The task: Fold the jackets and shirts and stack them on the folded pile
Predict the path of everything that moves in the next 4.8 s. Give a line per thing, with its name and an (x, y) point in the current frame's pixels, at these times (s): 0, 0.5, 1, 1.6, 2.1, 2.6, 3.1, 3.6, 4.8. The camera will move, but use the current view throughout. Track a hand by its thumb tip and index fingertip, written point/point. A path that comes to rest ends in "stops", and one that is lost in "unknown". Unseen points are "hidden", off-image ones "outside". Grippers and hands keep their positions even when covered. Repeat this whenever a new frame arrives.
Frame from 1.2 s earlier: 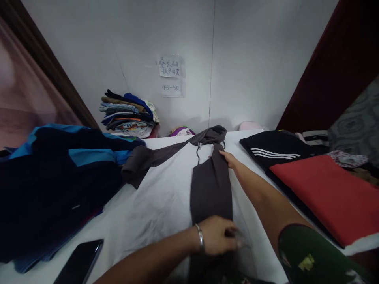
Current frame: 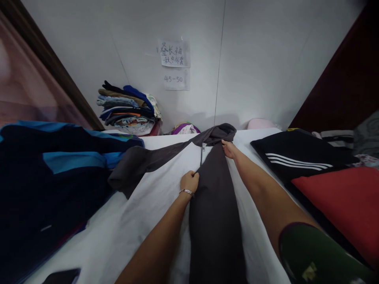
white and gray hoodie: (203, 191) (204, 193) (208, 192) (204, 192) (201, 197) (203, 197) (206, 214) (204, 212) (204, 193)
left hand: (197, 173)/(198, 178) (206, 169)/(203, 167) (210, 163)/(210, 167) (233, 180)/(227, 183) unknown
right hand: (221, 141)/(217, 143) (224, 154)/(217, 159) (224, 160)/(223, 160) (227, 152)/(227, 154) (220, 152)/(224, 143) (227, 164)/(233, 156) (237, 230)/(239, 197) (245, 233)/(240, 202) (212, 162)/(217, 155)

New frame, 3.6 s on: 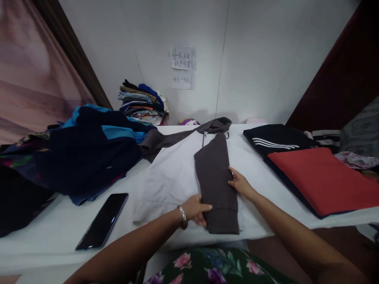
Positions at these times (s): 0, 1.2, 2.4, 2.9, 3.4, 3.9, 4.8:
left hand: (215, 207)/(211, 203) (215, 177)/(207, 166) (144, 141)/(146, 139) (194, 178)/(202, 178) (154, 177)/(150, 173) (170, 176)/(172, 171) (170, 162)/(173, 161)
right hand: (229, 182)/(228, 166) (210, 145)/(215, 141) (204, 160)/(208, 154) unknown

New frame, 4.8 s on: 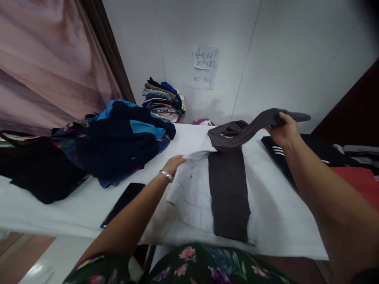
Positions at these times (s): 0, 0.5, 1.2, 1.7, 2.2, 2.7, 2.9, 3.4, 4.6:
left hand: (187, 160)/(189, 159) (169, 173)/(170, 172) (214, 186)/(216, 182) (211, 180)/(211, 178) (203, 200)/(202, 188) (192, 187)/(197, 180) (189, 185)/(193, 180) (193, 192)/(194, 180) (200, 195)/(194, 180)
right hand: (279, 116)/(273, 112) (235, 85)/(233, 88) (239, 76)/(240, 75) (250, 92)/(252, 88) (240, 106)/(242, 101) (213, 194)/(202, 189) (218, 202)/(199, 198) (209, 200)/(200, 183) (241, 168)/(243, 161)

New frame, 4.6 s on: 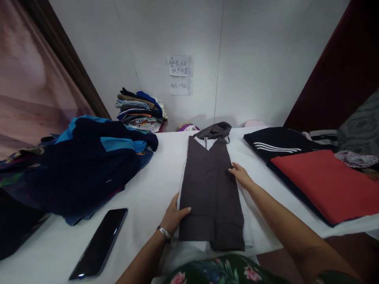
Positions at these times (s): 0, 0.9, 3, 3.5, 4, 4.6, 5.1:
white and gray hoodie: (210, 181) (195, 185) (183, 208) (182, 183) (208, 149) (198, 178) (200, 180)
left hand: (192, 207)/(183, 192) (184, 227)/(180, 205) unknown
right hand: (229, 169)/(230, 162) (206, 208)/(202, 210) (267, 186)/(259, 185) (254, 141)/(253, 138) (304, 137)/(303, 131) (276, 173)/(277, 168) (269, 174)/(269, 174)

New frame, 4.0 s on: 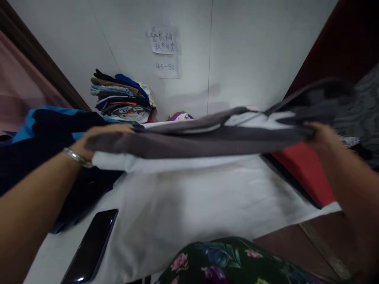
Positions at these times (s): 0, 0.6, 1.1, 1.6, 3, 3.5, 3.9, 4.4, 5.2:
white and gray hoodie: (201, 142) (192, 172) (194, 174) (195, 175) (197, 177) (198, 176) (198, 176) (196, 174) (196, 172)
left hand: (126, 133)/(130, 135) (117, 178)/(127, 177) (108, 194)/(128, 181) unknown
right hand: (302, 125)/(302, 118) (271, 162)/(272, 157) (263, 163)/(263, 163) (271, 168)/(272, 167) (232, 175)/(230, 173) (249, 178)/(246, 179) (250, 177)/(247, 177) (246, 170)/(244, 171) (250, 187)/(243, 180)

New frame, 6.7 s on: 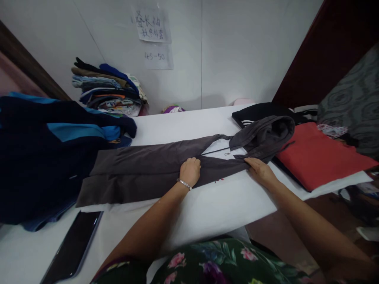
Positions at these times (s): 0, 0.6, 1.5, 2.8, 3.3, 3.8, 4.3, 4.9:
left hand: (199, 165)/(199, 167) (198, 166)/(198, 168) (207, 174)/(205, 163) (197, 166)/(193, 168) (196, 165)/(193, 169) (173, 144)/(174, 145) (167, 147)/(164, 151) (164, 147)/(158, 150)
right hand: (250, 167)/(242, 160) (247, 172)/(239, 160) (206, 156)/(206, 157) (224, 145)/(220, 146) (218, 139)/(214, 136) (219, 141)/(217, 143) (218, 140)/(219, 144) (219, 139)/(221, 142)

